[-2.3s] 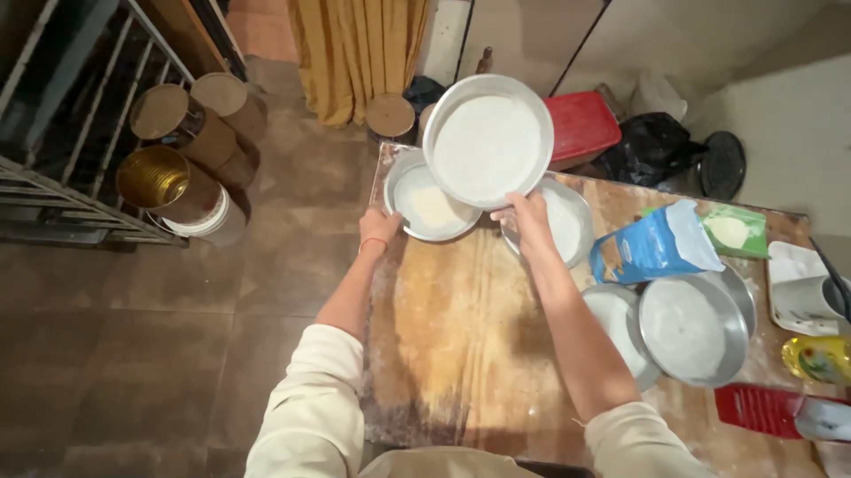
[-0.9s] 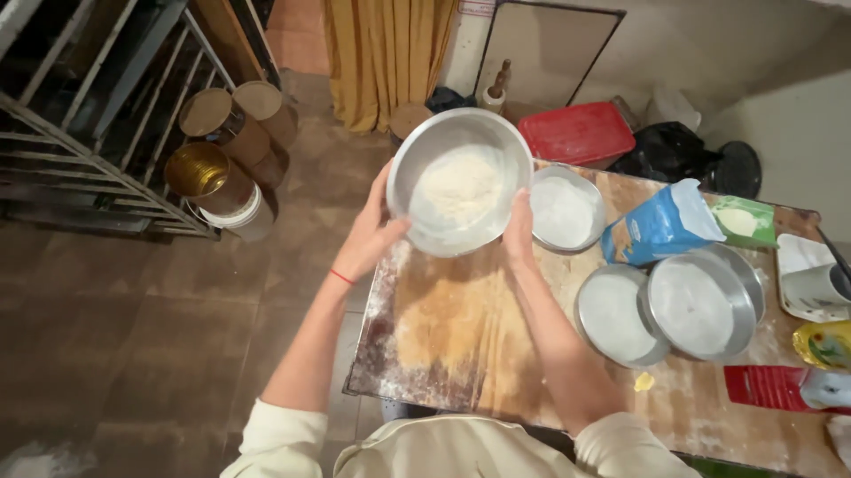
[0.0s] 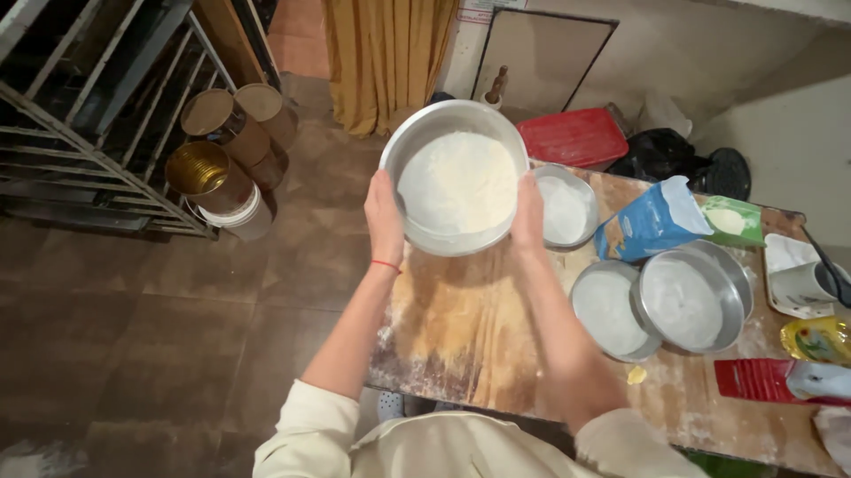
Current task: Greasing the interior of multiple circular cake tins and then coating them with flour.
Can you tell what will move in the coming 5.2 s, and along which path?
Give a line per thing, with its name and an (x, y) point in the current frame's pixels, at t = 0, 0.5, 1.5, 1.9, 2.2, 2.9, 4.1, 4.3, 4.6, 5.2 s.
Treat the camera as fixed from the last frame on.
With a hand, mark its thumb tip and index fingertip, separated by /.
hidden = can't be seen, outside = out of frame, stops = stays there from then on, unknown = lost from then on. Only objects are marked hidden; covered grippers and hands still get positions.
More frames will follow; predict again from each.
round metal cake tin: (453, 177) (445, 187) (465, 189) (458, 196) (467, 181) (470, 187) (460, 189) (473, 196) (460, 192) (537, 240)
left hand: (378, 174)/(389, 168) (393, 145)/(400, 151) (393, 175)/(408, 177) (405, 140)/(412, 147) (397, 168)/(406, 161) (395, 172)/(412, 171) (390, 206)/(409, 197) (388, 193)/(416, 183) (391, 189)/(416, 187) (460, 222)/(479, 222)
right hand: (527, 177)/(510, 168) (596, 145)/(571, 126) (544, 186)/(531, 175) (551, 152)/(526, 140) (545, 183)/(527, 167) (556, 174)/(528, 159) (526, 169)/(524, 152) (536, 159)/(526, 145) (577, 140)/(560, 122) (655, 243)/(628, 226)

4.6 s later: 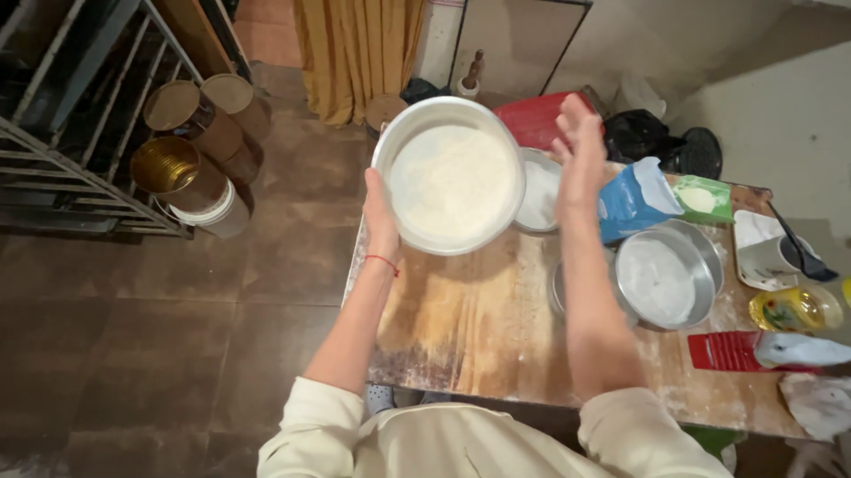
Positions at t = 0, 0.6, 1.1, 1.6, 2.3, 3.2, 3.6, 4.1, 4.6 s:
round metal cake tin: (447, 175) (530, 225) outside outside outside outside outside outside outside
left hand: (377, 172)/(403, 171) (447, 206)/(466, 206) (761, 380)/(764, 399) outside outside outside outside outside outside
right hand: (565, 122)/(548, 104) (640, 225)/(614, 208) outside outside outside outside outside outside outside

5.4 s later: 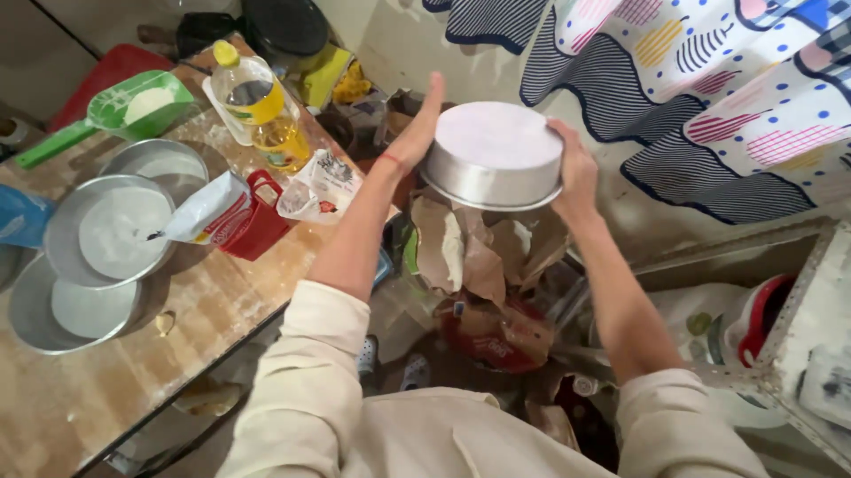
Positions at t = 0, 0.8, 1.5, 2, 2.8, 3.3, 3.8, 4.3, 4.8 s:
round metal cake tin: (492, 155) (407, 186) outside outside outside stops
blue flour bag: (23, 218) (23, 218) (23, 218) (23, 218) (23, 218) (23, 218) (23, 218) (87, 131) outside
left hand: (435, 83)/(435, 77) (350, 229)/(338, 184) outside outside outside outside outside outside outside
right hand: (548, 157)/(559, 121) (460, 208)/(451, 193) (76, 294)/(90, 298) outside outside (166, 318)/(170, 306) (80, 192)/(89, 178) (56, 124)/(63, 108) outside

